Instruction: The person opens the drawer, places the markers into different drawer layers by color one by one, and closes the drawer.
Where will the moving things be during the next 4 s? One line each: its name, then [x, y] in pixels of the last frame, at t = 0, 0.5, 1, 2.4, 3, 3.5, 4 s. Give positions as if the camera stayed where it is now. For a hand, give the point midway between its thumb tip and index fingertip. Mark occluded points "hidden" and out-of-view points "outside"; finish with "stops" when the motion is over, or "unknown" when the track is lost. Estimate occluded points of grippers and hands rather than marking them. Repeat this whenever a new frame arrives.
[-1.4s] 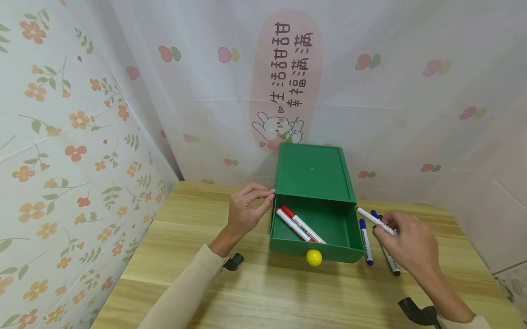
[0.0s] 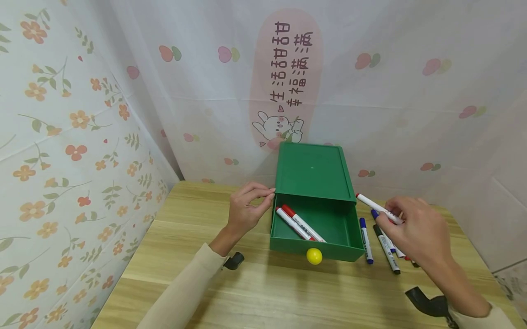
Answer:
white marker with red cap: [383, 212] [383, 209] [371, 211] [333, 214] [323, 217] [320, 220] [316, 222]
right hand: [388, 216] [389, 213] [378, 217] [338, 217] [329, 221] [325, 225] [322, 227]

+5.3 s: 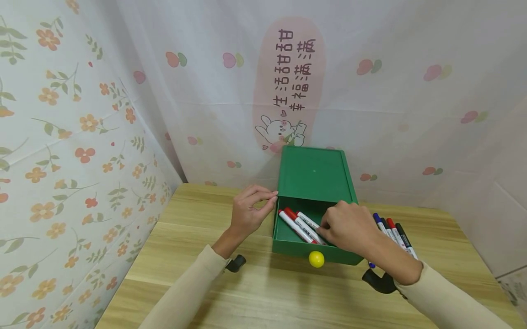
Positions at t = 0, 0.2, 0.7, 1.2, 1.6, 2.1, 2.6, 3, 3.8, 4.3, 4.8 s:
left hand: [279, 197] [279, 197] [279, 197] [278, 206] [278, 209] stops
right hand: [323, 232] [323, 232] [328, 224] [358, 207] [383, 206] [394, 223] [404, 235] [406, 241] [410, 247] stops

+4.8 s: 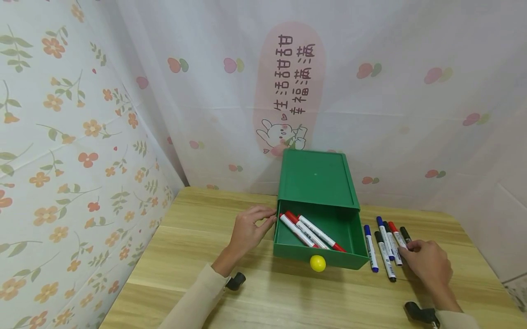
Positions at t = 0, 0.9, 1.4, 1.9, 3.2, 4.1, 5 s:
white marker with red cap: [402, 243] [407, 240] [402, 232] [395, 227] [390, 218] [353, 219] [340, 223]
right hand: [410, 250] [418, 245] [414, 239] [405, 235] [400, 225] [364, 225] [345, 228]

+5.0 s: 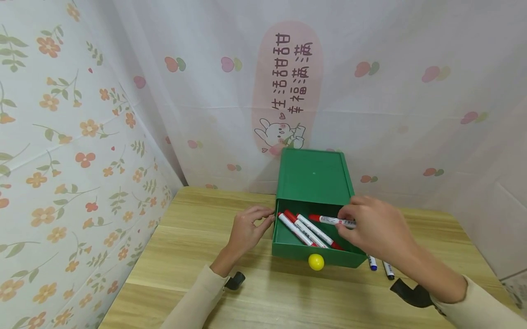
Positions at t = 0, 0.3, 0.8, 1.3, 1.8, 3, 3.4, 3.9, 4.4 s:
white marker with red cap: [338, 222] [334, 224] [330, 225] [325, 226] [321, 226] [324, 229] stops
right hand: [344, 226] [342, 230] [344, 229] [337, 228] [335, 232] [338, 231] [348, 248] [336, 272] [329, 274]

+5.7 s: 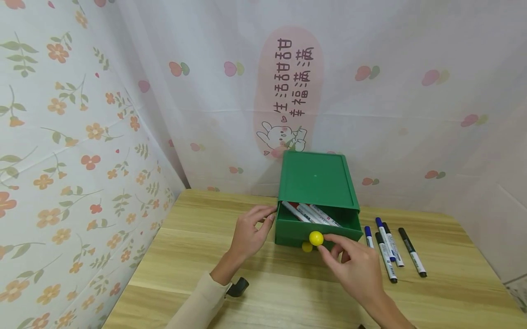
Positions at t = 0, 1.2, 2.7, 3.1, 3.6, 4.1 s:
right hand: [324, 246] [324, 224] [315, 238] [315, 237] [314, 242] [315, 251]

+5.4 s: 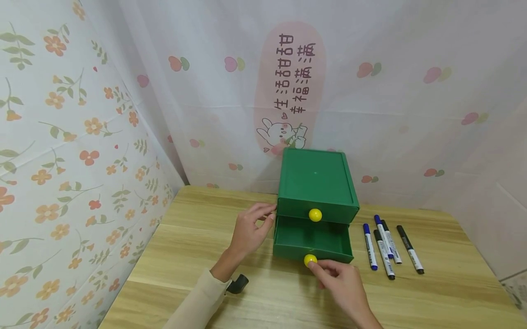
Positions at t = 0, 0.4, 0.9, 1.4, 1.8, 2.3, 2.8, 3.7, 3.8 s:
green drawer with yellow knob: [312, 241] [313, 244] [313, 247] [313, 249] [313, 248] [313, 250] [314, 257] stops
right hand: [312, 265] [313, 271] [317, 280] [351, 250] [351, 241] [353, 247] [355, 257] [366, 241] [368, 240]

